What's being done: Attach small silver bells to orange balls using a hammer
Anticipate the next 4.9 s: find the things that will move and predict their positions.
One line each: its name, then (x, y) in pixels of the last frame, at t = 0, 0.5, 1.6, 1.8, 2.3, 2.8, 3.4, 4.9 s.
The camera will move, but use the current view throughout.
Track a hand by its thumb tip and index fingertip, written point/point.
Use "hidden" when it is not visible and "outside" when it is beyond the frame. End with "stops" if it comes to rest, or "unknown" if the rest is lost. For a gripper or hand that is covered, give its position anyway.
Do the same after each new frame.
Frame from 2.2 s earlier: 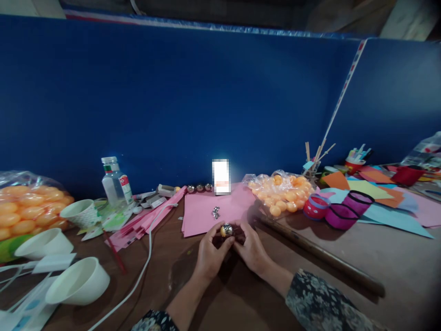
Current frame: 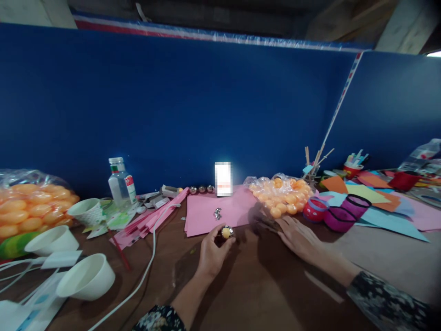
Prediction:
claw hammer with wooden handle: (303, 250) (278, 247) (277, 246) (275, 247) (273, 251) (269, 253) (277, 247) (271, 256)
left hand: (234, 238)/(228, 225) (234, 237)/(226, 223) (232, 235)/(228, 222) (231, 235)/(224, 218) (234, 238)/(229, 222) (235, 238)/(229, 220) (235, 241)/(230, 222) (239, 240)/(240, 234)
right hand: (282, 231)/(276, 222) (276, 254)/(280, 267) (273, 254)/(275, 265) (274, 257)/(275, 267) (269, 258)/(271, 269) (270, 260)/(272, 271) (274, 257)/(275, 267) (269, 268)/(268, 269)

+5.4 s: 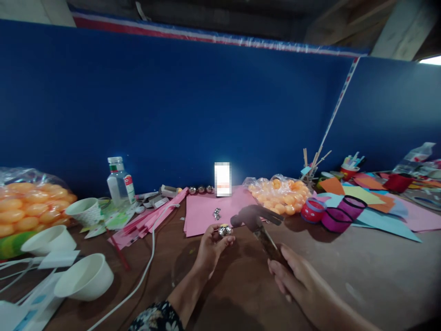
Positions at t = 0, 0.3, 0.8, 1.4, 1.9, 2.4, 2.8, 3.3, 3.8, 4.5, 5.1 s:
orange ball covered with silver studs: (225, 231) (225, 229) (209, 225) (212, 225) (235, 239) (227, 242) (225, 238) (221, 231) (235, 243) (218, 226) (223, 227)
claw hammer with wooden handle: (274, 253) (271, 250) (278, 234) (284, 240) (296, 242) stops
left hand: (232, 236)/(227, 228) (229, 232)/(229, 228) (212, 223)/(215, 224) (216, 225)/(218, 224) (239, 245)/(240, 236) (232, 245)/(236, 243) (228, 239)/(234, 240) (225, 232)/(226, 227) (238, 249)/(242, 239) (222, 227)/(220, 220) (225, 231)/(221, 219)
right hand: (270, 262)/(273, 274) (268, 260)/(268, 270) (276, 235)/(272, 234) (272, 228)/(268, 216) (265, 224)/(262, 214) (217, 221)/(214, 221) (219, 219)/(217, 218) (222, 214)/(220, 215) (224, 216)/(222, 219) (235, 227)/(232, 228) (234, 228)/(230, 227)

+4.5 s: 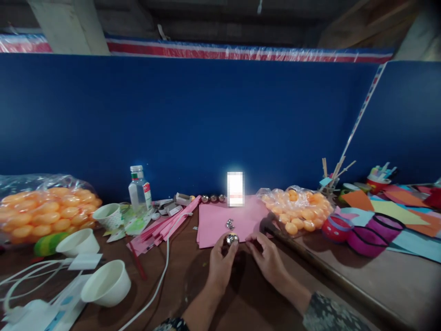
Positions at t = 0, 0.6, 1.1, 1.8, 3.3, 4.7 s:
left hand: (237, 242)/(234, 233) (240, 246)/(235, 232) (241, 246)/(236, 233) (241, 246)/(234, 231) stops

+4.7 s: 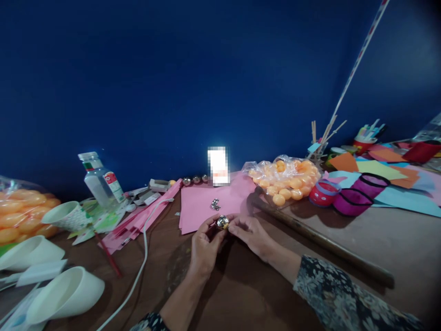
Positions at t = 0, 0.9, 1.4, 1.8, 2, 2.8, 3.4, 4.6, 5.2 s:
right hand: (230, 227)/(230, 232) (230, 228)/(232, 229) (230, 224)/(232, 226) (228, 229)/(230, 223) (228, 229)/(229, 223) (219, 200)/(218, 202) (232, 215)/(231, 213) (225, 226)/(227, 231) (225, 227)/(227, 232)

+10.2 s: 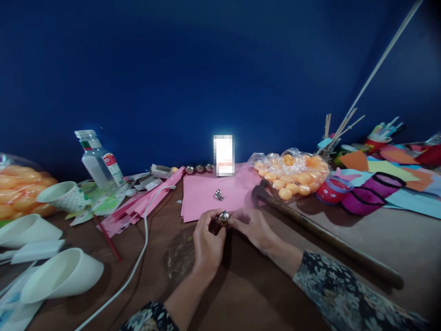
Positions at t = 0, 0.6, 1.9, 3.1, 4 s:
left hand: (226, 223)/(222, 212) (225, 215)/(221, 207) (221, 213)/(223, 209) (222, 213)/(228, 210) (224, 215)/(222, 204)
right hand: (228, 220)/(231, 223) (231, 216)/(230, 212) (230, 220)/(228, 202) (228, 222)/(225, 208) (293, 218)/(287, 204)

